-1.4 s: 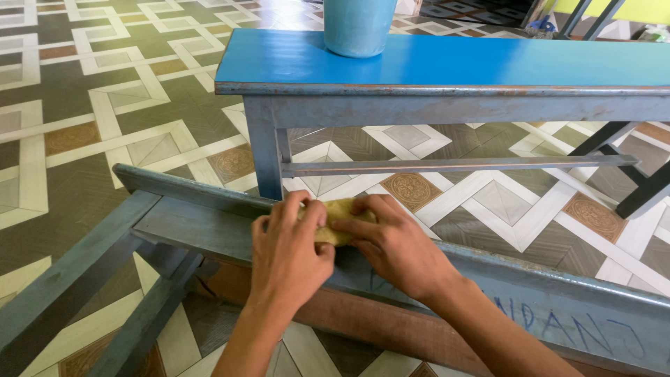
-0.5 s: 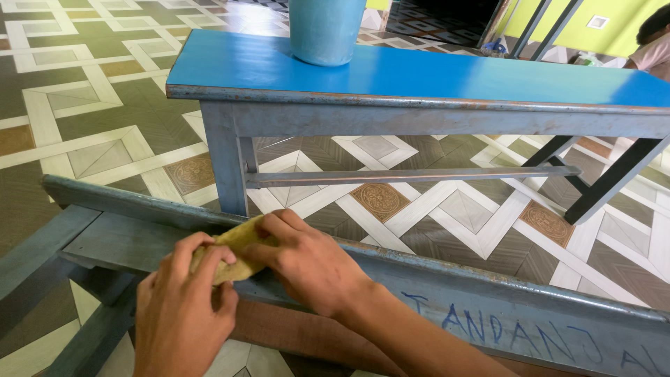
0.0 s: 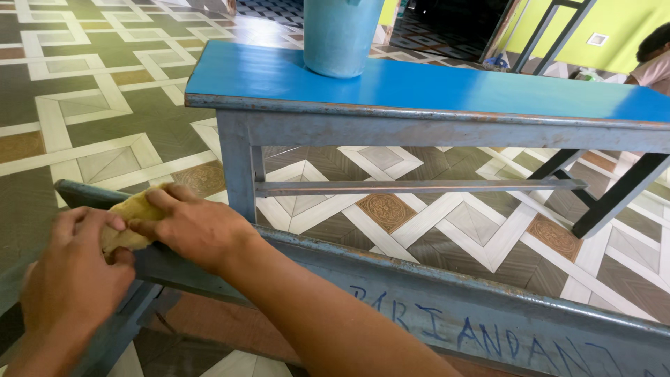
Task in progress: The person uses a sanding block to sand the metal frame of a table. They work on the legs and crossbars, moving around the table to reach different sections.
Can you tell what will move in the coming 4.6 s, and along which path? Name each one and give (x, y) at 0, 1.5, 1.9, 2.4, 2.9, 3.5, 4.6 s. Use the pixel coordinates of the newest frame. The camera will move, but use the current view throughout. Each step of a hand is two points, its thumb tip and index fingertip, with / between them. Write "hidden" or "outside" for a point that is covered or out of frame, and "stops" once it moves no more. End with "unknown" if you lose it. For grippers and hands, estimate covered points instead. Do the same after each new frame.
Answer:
yellow sponge: (132, 222) (215, 232) (317, 234) (366, 246) (244, 230) (122, 214) (161, 240)
left hand: (123, 255)/(113, 226) (210, 254)/(196, 234) (298, 234)/(295, 221) (342, 246)/(343, 231) (232, 251)/(231, 226) (115, 240)/(110, 216) (156, 267)/(147, 243)
right hand: (171, 236)/(125, 221) (242, 233)/(206, 226) (335, 244)/(311, 219) (378, 256)/(361, 230) (269, 253)/(246, 232) (148, 228)/(123, 218) (202, 241)/(164, 237)

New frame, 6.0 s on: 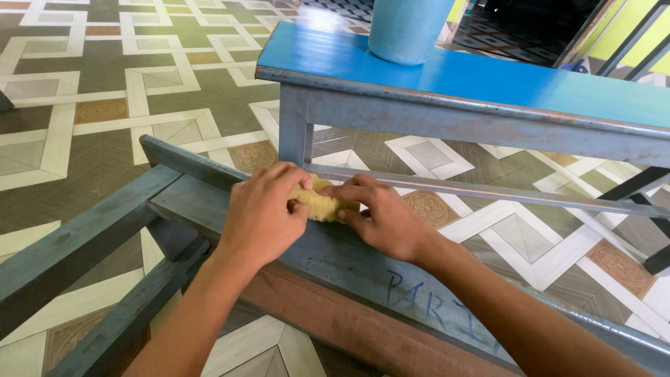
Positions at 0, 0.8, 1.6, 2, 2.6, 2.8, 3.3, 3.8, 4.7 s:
yellow sponge: (318, 200) (449, 244) (418, 244) (454, 293) (336, 252) (276, 227) (257, 223) (244, 218) (240, 227)
left hand: (298, 203)/(304, 187) (426, 238)/(431, 223) (389, 254)/(398, 235) (421, 306)/(438, 290) (312, 263)/(328, 244) (258, 239)/(263, 220) (240, 235)/(246, 216) (225, 230)/(236, 211) (219, 243)/(233, 222)
right hand: (341, 216)/(321, 193) (469, 262)/(453, 231) (434, 282)/(415, 241) (478, 336)/(458, 294) (361, 289)/(342, 249) (300, 261)/(279, 221) (281, 253)/(262, 218) (270, 243)/(250, 213) (270, 253)/(250, 227)

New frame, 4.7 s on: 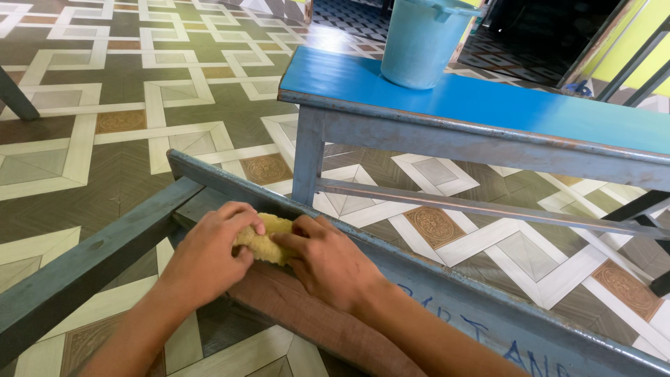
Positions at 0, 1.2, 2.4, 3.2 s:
yellow sponge: (265, 238) (238, 206) (199, 197) (227, 205)
left hand: (245, 252)/(258, 232) (218, 215)/(230, 199) (171, 208)/(181, 193) (204, 215)/(214, 201)
right hand: (293, 263)/(275, 238) (261, 227)/(245, 205) (223, 233)/(197, 192) (260, 229)/(234, 206)

